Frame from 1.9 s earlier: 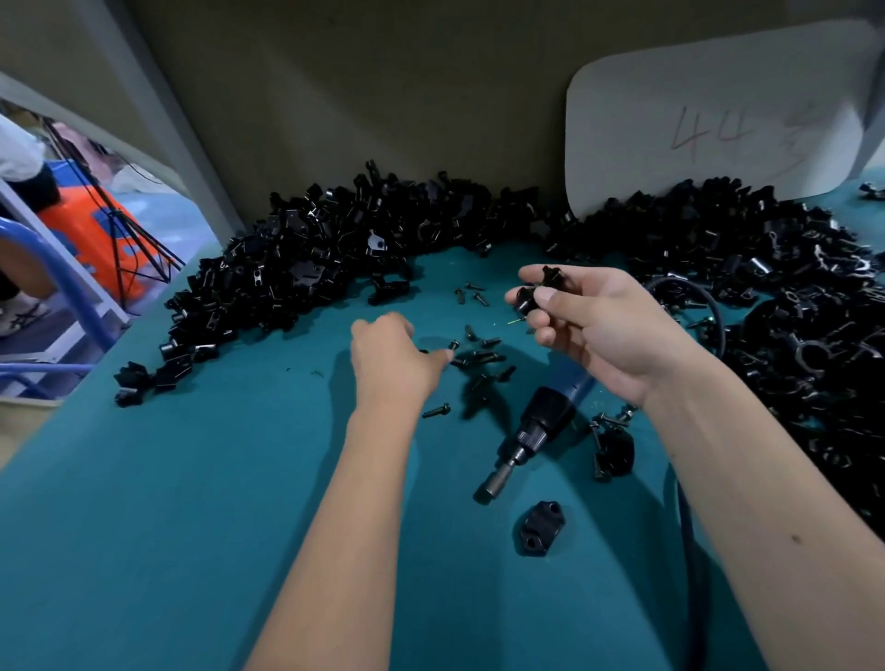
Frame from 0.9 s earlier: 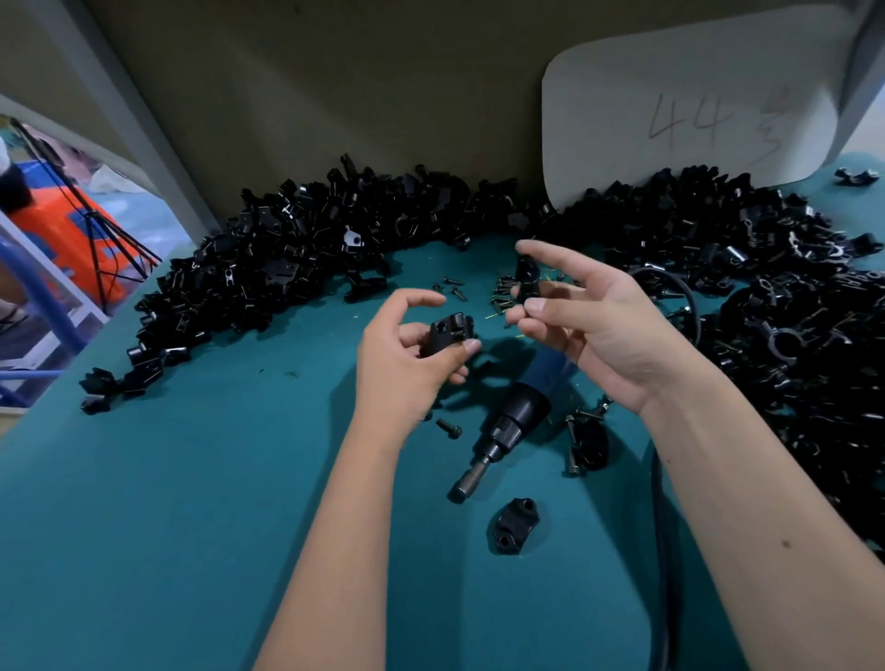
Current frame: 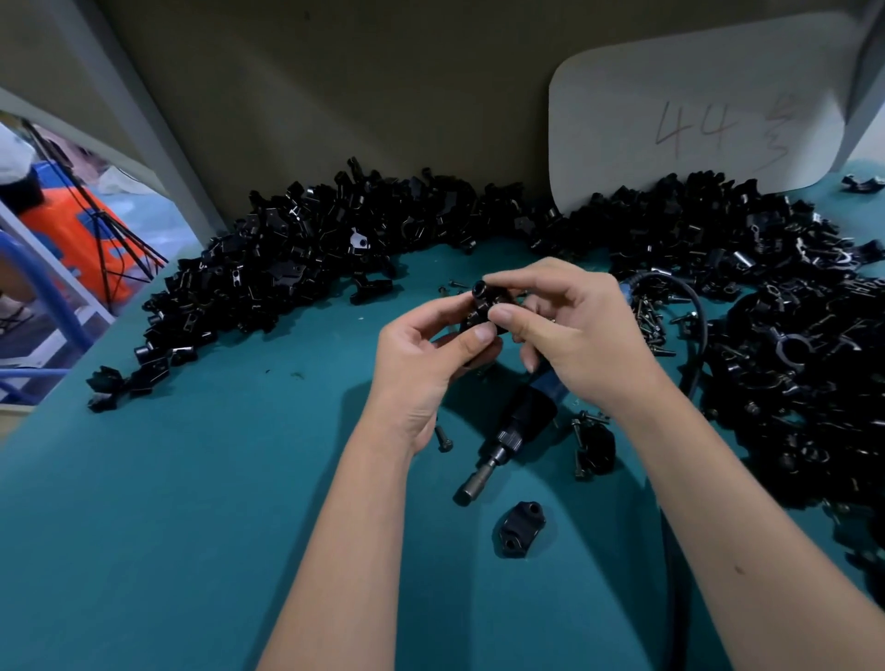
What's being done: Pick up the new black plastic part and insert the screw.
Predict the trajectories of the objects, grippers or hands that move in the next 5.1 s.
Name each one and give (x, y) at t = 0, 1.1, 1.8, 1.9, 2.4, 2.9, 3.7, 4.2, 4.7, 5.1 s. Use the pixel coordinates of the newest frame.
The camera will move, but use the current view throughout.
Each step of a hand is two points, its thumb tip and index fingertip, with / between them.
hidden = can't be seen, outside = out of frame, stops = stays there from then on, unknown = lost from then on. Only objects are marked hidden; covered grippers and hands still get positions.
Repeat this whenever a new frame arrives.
black plastic clamp half: (491, 299) (448, 308) (378, 326) (419, 331) (468, 340) (372, 322) (465, 331) (466, 321) (364, 328) (360, 321)
black plastic clamp half: (476, 320) (431, 330) (363, 340) (407, 347) (452, 358) (363, 334) (450, 347) (448, 345) (354, 339) (352, 328)
small metal screw: hidden hidden hidden (468, 327) (462, 328) (351, 302) (445, 316) (445, 306) (341, 319) (348, 309)
left hand: (492, 333)/(487, 298) (439, 312)/(442, 304) (375, 315)/(364, 318) (420, 332)/(408, 324) (471, 349)/(465, 335) (358, 309)/(356, 322) (473, 344)/(462, 332) (466, 330)/(466, 321) (381, 321)/(376, 326) (387, 316)/(365, 323)
right hand: (495, 310)/(488, 283) (455, 329)/(456, 290) (446, 377)/(453, 380) (482, 335)/(481, 335) (468, 322)/(485, 339) (436, 358)/(423, 354) (497, 319)/(500, 300) (499, 311)/(504, 300) (531, 305)/(514, 302) (478, 318)/(455, 312)

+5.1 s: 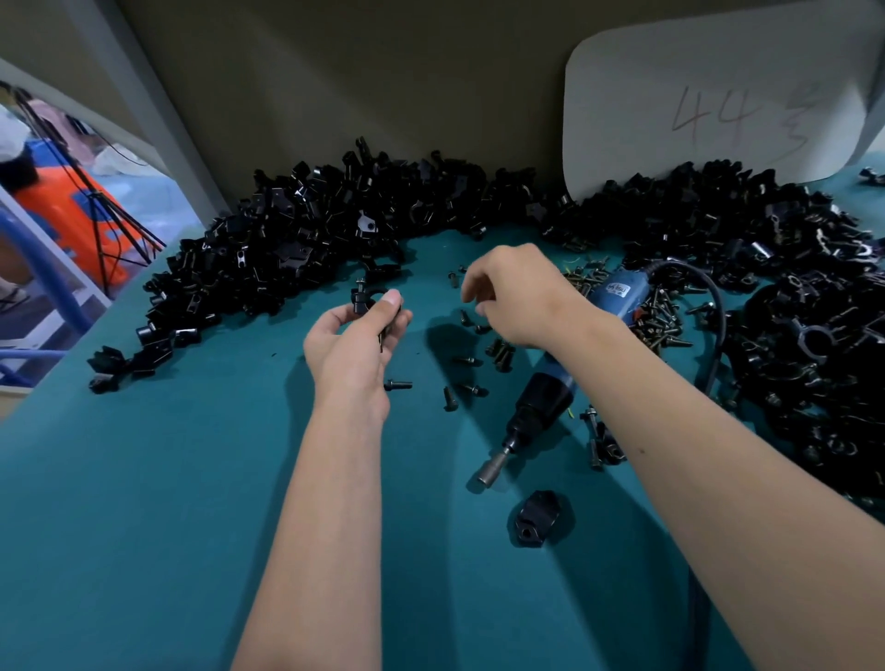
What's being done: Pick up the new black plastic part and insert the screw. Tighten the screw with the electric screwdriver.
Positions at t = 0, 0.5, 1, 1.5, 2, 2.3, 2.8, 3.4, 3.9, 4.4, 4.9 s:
blue electric screwdriver: (561, 369) (561, 369) (561, 369) (561, 369) (561, 369) (561, 369) (561, 369) (561, 369) (572, 358) (626, 270) (726, 262)
black plastic clamp half: (371, 304) (376, 297) (431, 295) (477, 289) (498, 309) (497, 305) (504, 287) (498, 278) (474, 309) (464, 316) (484, 367)
black plastic clamp half: (362, 311) (368, 304) (422, 303) (463, 308) (482, 329) (479, 330) (485, 316) (490, 292) (461, 325) (452, 331) (471, 375)
small metal screw: (358, 292) (366, 286) (421, 283) (458, 275) (483, 292) (480, 291) hidden hidden hidden hidden hidden
small metal screw: hidden hidden hidden (510, 289) (523, 307) (522, 304) hidden hidden hidden hidden hidden
left hand: (399, 299)/(376, 306) (405, 297)/(381, 304) (457, 296)/(433, 299) (483, 300)/(476, 290) (508, 318)/(502, 306) (507, 317)/(506, 307) (506, 297)/(517, 287) (522, 303)/(499, 284) (474, 274)/(469, 294) (461, 290)/(466, 323) (487, 347)/(472, 362)
right hand: (490, 305)/(467, 298) (545, 286)/(529, 282) (486, 278)/(454, 264) (511, 272)/(513, 269) (521, 299)/(527, 289) (527, 293)/(517, 292) (523, 273)/(499, 269) (511, 251)/(541, 281) (551, 317)/(634, 285) (645, 214)/(636, 236) (749, 161)/(727, 209)

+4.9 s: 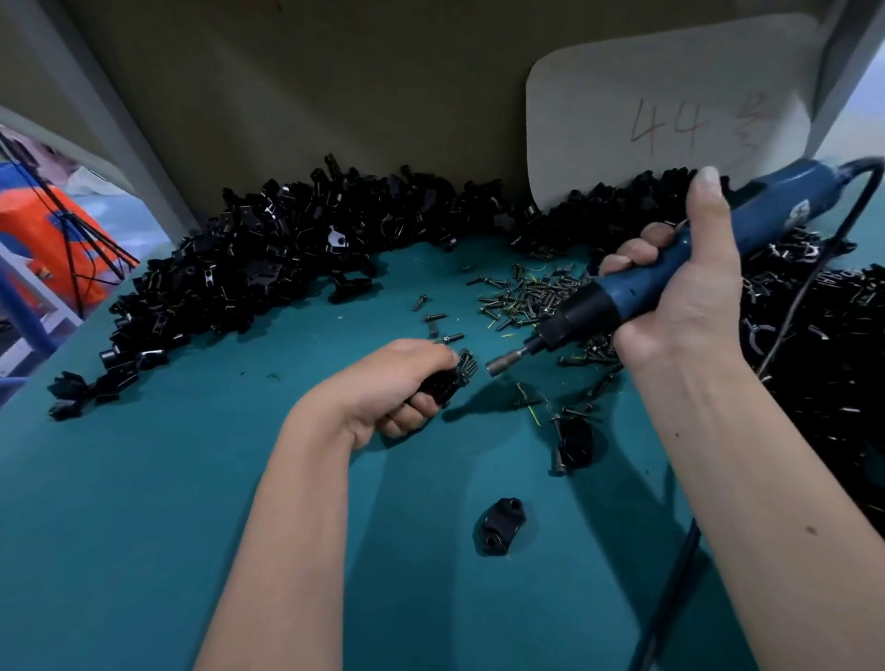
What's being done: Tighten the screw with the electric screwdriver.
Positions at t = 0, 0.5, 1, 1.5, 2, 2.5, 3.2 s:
blue electric screwdriver: (671, 268) (666, 273) (669, 269) (667, 264) (664, 262) (673, 261) (701, 260)
black plastic clamp half: (451, 378) (463, 388) (468, 390) (471, 391) (471, 388) (479, 383) (468, 361)
black plastic clamp half: (438, 386) (452, 395) (457, 396) (461, 396) (461, 392) (469, 387) (458, 367)
left hand: (453, 357)/(438, 373) (474, 366)/(463, 379) (480, 372)/(470, 389) (475, 370)/(468, 382) (479, 368)/(465, 379) (485, 365)/(477, 374) (513, 377)/(475, 379)
right hand: (686, 172)/(673, 217) (649, 215)/(662, 240) (653, 215)/(669, 238) (648, 213)/(666, 237) (647, 212)/(667, 237) (659, 210)/(676, 233) (707, 186)/(704, 227)

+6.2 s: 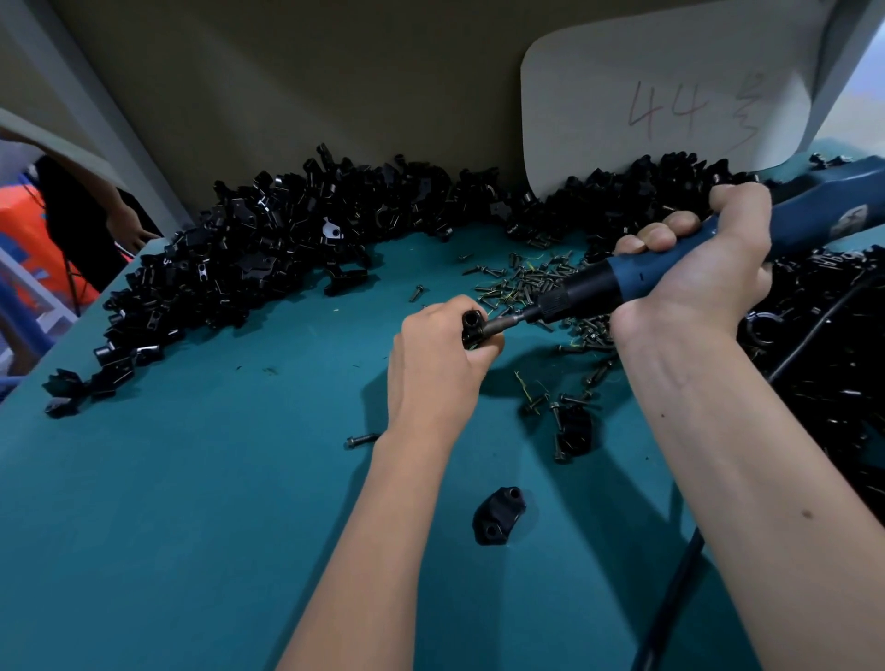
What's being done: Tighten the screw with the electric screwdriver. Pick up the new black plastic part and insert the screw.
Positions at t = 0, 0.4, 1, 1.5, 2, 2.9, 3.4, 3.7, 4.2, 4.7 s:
blue electric screwdriver: hidden (722, 235) (527, 313) (505, 355) stops
black plastic clamp half: (474, 329) (465, 321) (427, 325) (505, 306) hidden hidden hidden hidden hidden hidden
black plastic clamp half: (469, 335) (457, 328) (414, 335) (497, 318) hidden hidden hidden hidden hidden hidden
black plastic clamp half: hidden hidden hidden hidden hidden hidden (509, 234) (425, 289) (461, 286) (539, 259)
black plastic clamp half: (346, 282) (346, 282) (346, 282) (346, 282) (346, 282) (346, 282) (346, 282) (359, 282) (382, 283) (460, 277)
left hand: (493, 334)/(489, 325) (487, 322)/(484, 325) (378, 275)/(422, 316) (463, 251)/(501, 271) (882, 243)/(864, 306) (645, 293)/(658, 300) (474, 237)/(480, 237) (354, 313)/(345, 266) (394, 282)/(362, 264) (462, 279)/(454, 268)

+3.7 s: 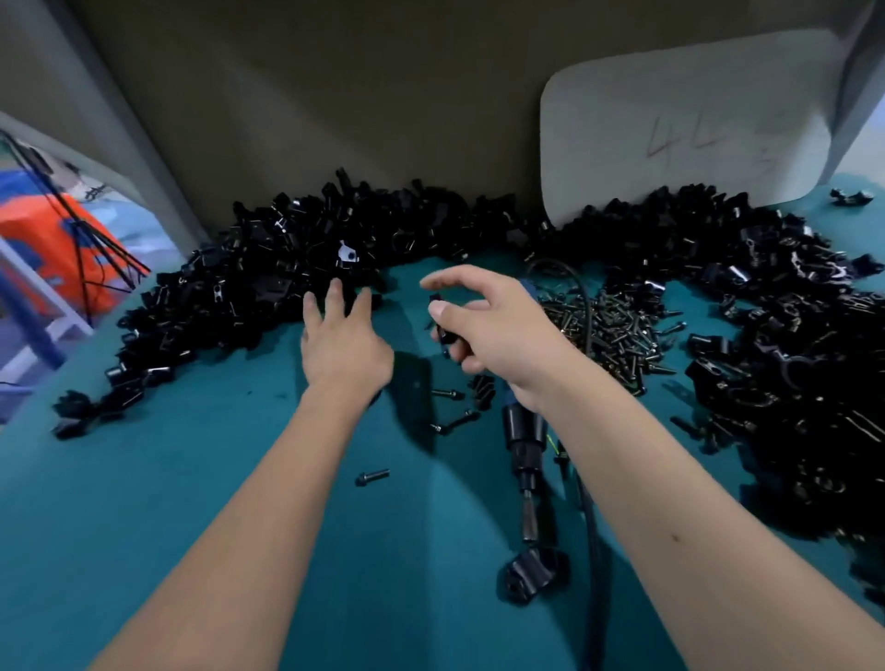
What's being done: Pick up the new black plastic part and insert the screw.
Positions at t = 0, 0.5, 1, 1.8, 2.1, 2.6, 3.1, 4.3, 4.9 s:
black plastic clamp half: (442, 321) (480, 320) (562, 298) (536, 297) (534, 297) (505, 317) (485, 317) (529, 335) (529, 332)
black plastic clamp half: (375, 307) (397, 309) (478, 309) (478, 347) (476, 338) (492, 341) (469, 341) (512, 353) (515, 356)
left hand: (367, 340)/(359, 292) (409, 310)/(377, 290) (481, 312)/(472, 301) (465, 345)/(492, 303) (488, 340)/(472, 327) (503, 336)/(491, 306) (475, 330)/(484, 320) (524, 338)/(517, 326) (524, 338)/(517, 328)
right hand: (435, 306)/(423, 296) (470, 346)/(462, 302) (580, 250)/(548, 308) (527, 326)/(539, 283) (526, 324)/(538, 287) (516, 338)/(504, 302) (488, 334)/(493, 306) (540, 296)/(551, 290) (520, 301)/(539, 314)

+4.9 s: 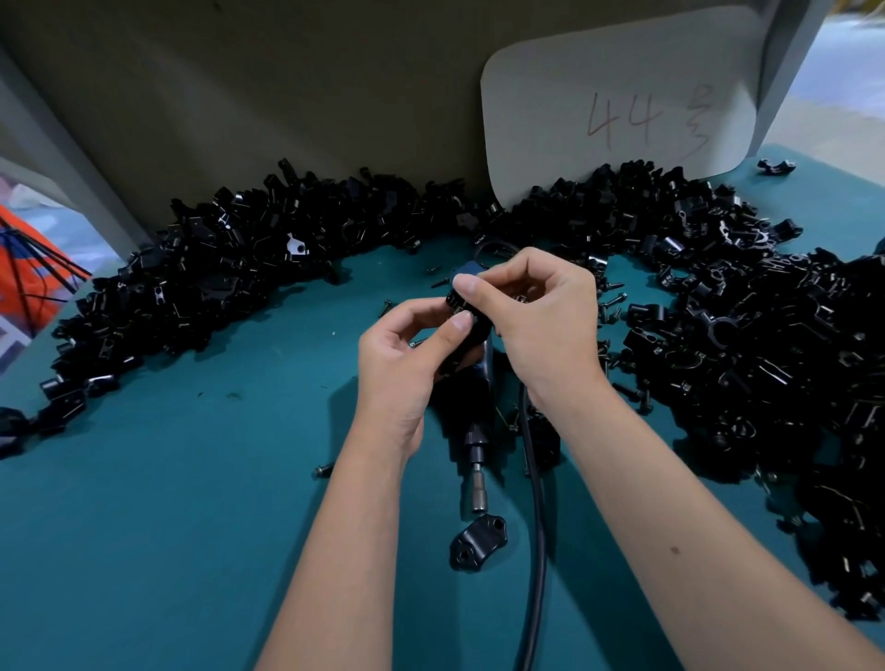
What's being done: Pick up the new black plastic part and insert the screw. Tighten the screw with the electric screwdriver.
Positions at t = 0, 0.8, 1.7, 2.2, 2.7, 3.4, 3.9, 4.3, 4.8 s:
blue electric screwdriver: (473, 374) (473, 374) (473, 374) (473, 374) (473, 374) (473, 374) (473, 374) (469, 356) (564, 256)
black plastic clamp half: (472, 311) (443, 310) (460, 314) (458, 310) (455, 301) (460, 312) (457, 311) (398, 331) (412, 362)
black plastic clamp half: (462, 336) (432, 329) (447, 332) (445, 328) (441, 320) (453, 327) (450, 323) (387, 351) (396, 375)
small metal screw: (455, 293) (419, 292) (438, 298) (438, 298) (431, 285) hidden hidden hidden hidden
small metal screw: hidden (565, 325) (487, 311) (484, 312) hidden hidden hidden hidden hidden
left hand: (467, 317)/(461, 308) (433, 304)/(432, 310) (471, 323)/(457, 311) (475, 326)/(458, 310) (463, 318)/(450, 302) (486, 336)/(450, 313) (472, 328)/(452, 312) (379, 297)/(394, 316) (421, 341)/(419, 346)
right hand: (461, 281)/(480, 292) (565, 329)/(561, 313) (484, 292)/(486, 289) (475, 295)/(480, 298) (469, 278)/(466, 290) (453, 289)/(448, 285) (452, 263)/(487, 318) (436, 354)/(494, 312) (540, 230)/(545, 233)

